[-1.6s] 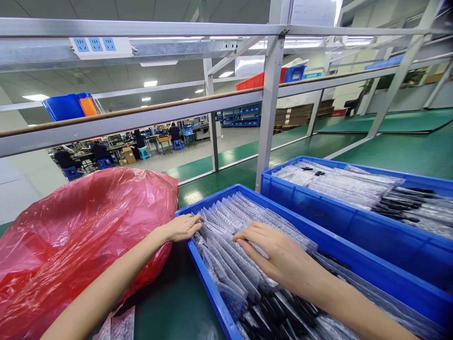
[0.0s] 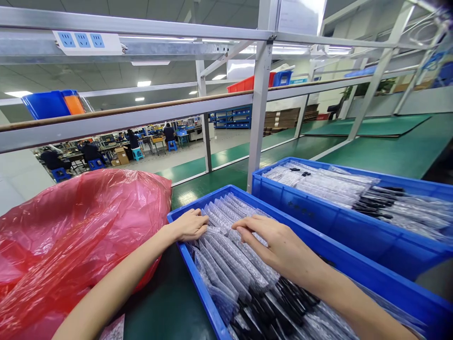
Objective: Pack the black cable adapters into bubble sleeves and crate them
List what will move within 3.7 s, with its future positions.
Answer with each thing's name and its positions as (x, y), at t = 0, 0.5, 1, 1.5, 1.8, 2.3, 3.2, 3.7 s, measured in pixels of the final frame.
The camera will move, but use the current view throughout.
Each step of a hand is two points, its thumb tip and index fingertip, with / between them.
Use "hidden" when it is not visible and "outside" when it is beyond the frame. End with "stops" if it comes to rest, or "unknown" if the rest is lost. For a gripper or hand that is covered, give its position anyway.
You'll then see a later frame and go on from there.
left hand: (209, 227)/(206, 229) (220, 225)/(212, 228) (229, 216)/(229, 214) (240, 214)/(235, 217) (242, 213)/(244, 212) (213, 264)/(220, 267) (236, 279)/(229, 282) (255, 270)/(254, 258)
right hand: (241, 228)/(233, 231) (248, 214)/(241, 217) (253, 209)/(246, 213) (260, 203)/(252, 208) (261, 204)/(252, 207) (257, 206)/(249, 210) (258, 204)/(251, 207) (260, 201)/(253, 208)

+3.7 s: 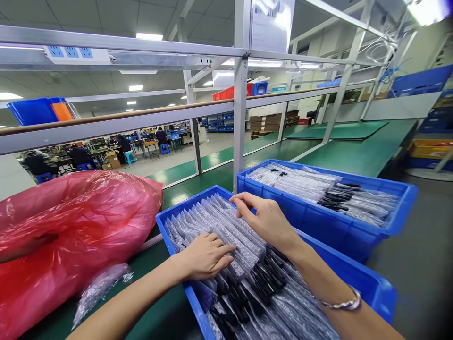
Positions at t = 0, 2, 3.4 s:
right hand: (235, 199)/(231, 206) (246, 193)/(240, 197) (243, 195)/(237, 198)

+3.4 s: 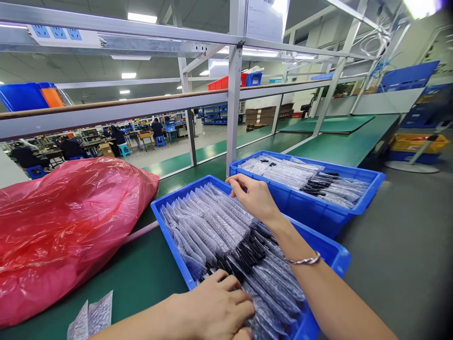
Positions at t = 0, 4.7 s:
left hand: outside/(243, 321) (189, 234)/(190, 220)
right hand: (231, 181)/(226, 185) (221, 191)/(222, 194)

